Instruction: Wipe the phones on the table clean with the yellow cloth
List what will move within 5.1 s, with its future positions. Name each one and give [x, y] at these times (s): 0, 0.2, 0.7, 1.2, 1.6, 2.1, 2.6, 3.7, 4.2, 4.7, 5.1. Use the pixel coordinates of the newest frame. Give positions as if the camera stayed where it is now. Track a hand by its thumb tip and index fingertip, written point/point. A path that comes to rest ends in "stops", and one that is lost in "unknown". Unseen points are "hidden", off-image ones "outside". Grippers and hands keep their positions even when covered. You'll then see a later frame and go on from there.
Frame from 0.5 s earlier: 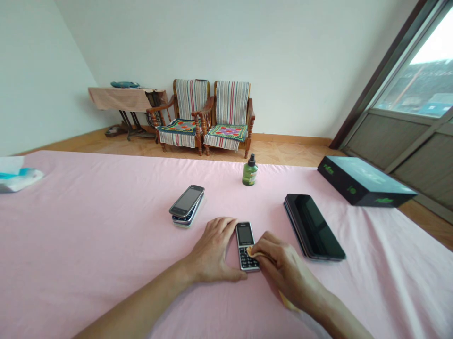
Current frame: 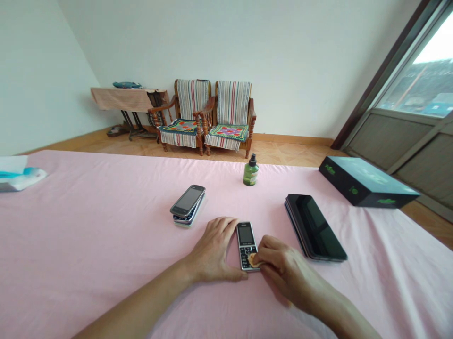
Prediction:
yellow cloth: [254, 260] [253, 263] [255, 277] [258, 251] [258, 259] [258, 265] [254, 251] [250, 250] [251, 269] [265, 245] [246, 254]
right hand: [265, 263]/[257, 275] [264, 266]/[257, 278] [269, 277]/[256, 288] [264, 254]/[258, 262] [267, 261]/[258, 270] [270, 271]/[259, 282] [265, 256]/[255, 260] [260, 255]/[250, 259] [264, 274]/[253, 283] [264, 245]/[257, 250] [256, 257]/[243, 263]

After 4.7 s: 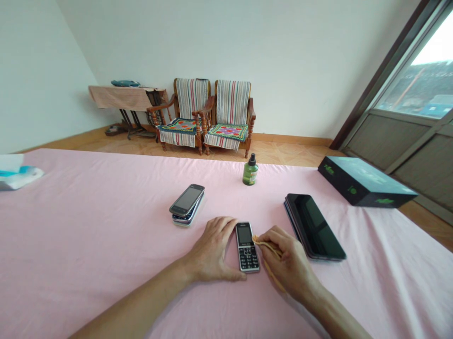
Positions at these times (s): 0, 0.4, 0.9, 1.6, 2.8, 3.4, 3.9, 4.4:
yellow cloth: [265, 245] [246, 253] [246, 265] [266, 246] [266, 246] [246, 254] [254, 284] [277, 281]
right hand: [264, 245]/[257, 249] [256, 257]/[243, 262] [258, 273]/[251, 285] [266, 246]/[259, 252] [263, 244]/[258, 249] [255, 260]/[245, 267] [264, 282]/[253, 294] [267, 245]/[261, 249]

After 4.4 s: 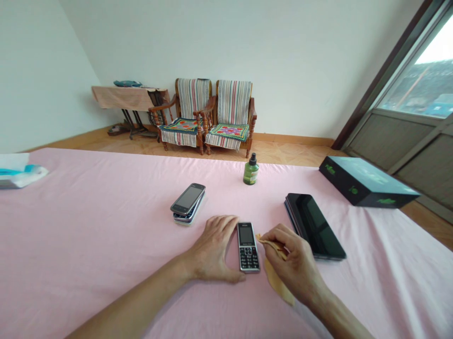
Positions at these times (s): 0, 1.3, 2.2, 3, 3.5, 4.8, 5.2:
yellow cloth: [277, 280] [240, 268] [242, 263] [258, 264] [266, 287] [247, 262] [248, 265]
left hand: [242, 285]/[243, 221] [244, 278]/[245, 223] [243, 272]/[240, 220] [244, 277]/[241, 219] stops
right hand: [266, 244]/[261, 248] [252, 274]/[244, 286] [252, 269]/[244, 279] [271, 270]/[261, 277] [267, 258]/[258, 265] [257, 268]/[248, 277] [258, 270]/[248, 278]

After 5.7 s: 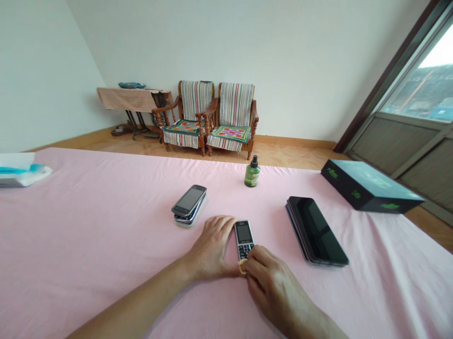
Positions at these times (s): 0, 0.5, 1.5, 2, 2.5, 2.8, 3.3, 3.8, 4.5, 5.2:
yellow cloth: [242, 266] [246, 267] [245, 264] [264, 291] [271, 291] [270, 295] [271, 297] [273, 307] [274, 306] [270, 306]
right hand: [253, 272]/[244, 283] [258, 274]/[249, 282] [256, 271]/[248, 279] [261, 261]/[257, 275] [258, 256]/[248, 262] [252, 266]/[247, 277] [255, 265]/[249, 273] [256, 267]/[250, 279] [258, 267]/[252, 280] [250, 264]/[247, 279]

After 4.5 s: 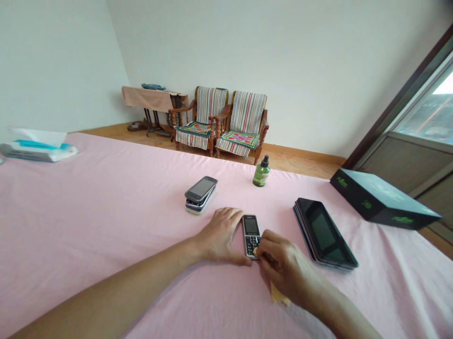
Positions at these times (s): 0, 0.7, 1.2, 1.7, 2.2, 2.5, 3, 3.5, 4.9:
black and silver keypad phone: [252, 235] [250, 235] [250, 235] [252, 235] [249, 243] [250, 246] [249, 245] [251, 245] [248, 235]
yellow cloth: [278, 295] [274, 294] [276, 295] [279, 288] [278, 271] [275, 267] [257, 262] [274, 261] [241, 262]
left hand: [252, 265]/[251, 216] [251, 264]/[251, 217] [251, 264]/[251, 216] [252, 268]/[250, 217] [244, 274]/[250, 221] [243, 275]/[251, 221] [244, 278]/[251, 221] [245, 279]/[250, 223] [242, 276]/[251, 224]
right hand: [263, 257]/[257, 268] [256, 253]/[252, 267] [261, 256]/[256, 268] [267, 256]/[265, 269] [263, 234]/[260, 237] [261, 231]/[257, 235] [265, 262]/[261, 273] [257, 223]/[250, 227] [245, 260]/[238, 272]

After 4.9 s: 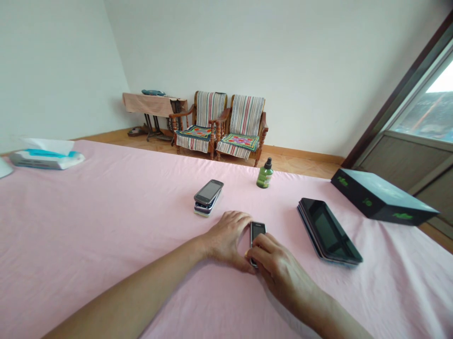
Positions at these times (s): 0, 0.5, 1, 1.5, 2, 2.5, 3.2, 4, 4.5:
black and silver keypad phone: [257, 234] [258, 238] [259, 244] [257, 246] [257, 247] [259, 244] [258, 242] [254, 244] [266, 248]
yellow cloth: [252, 261] [250, 258] [296, 282] [257, 241] [251, 225] [267, 230] [286, 285] [280, 279] [291, 265]
left hand: [253, 274]/[259, 224] [253, 272]/[259, 224] [255, 279]/[259, 222] [256, 276]/[258, 223] [256, 274]/[257, 226] [257, 276]/[258, 222] [258, 275]/[257, 215] [263, 280]/[266, 221] [273, 287]/[261, 252]
right hand: [255, 259]/[250, 270] [255, 266]/[252, 281] [279, 242]/[272, 244] [265, 244]/[258, 250] [256, 224]/[249, 228] [270, 232]/[264, 233] [271, 248]/[264, 248] [263, 242]/[261, 240] [283, 225]/[284, 229]

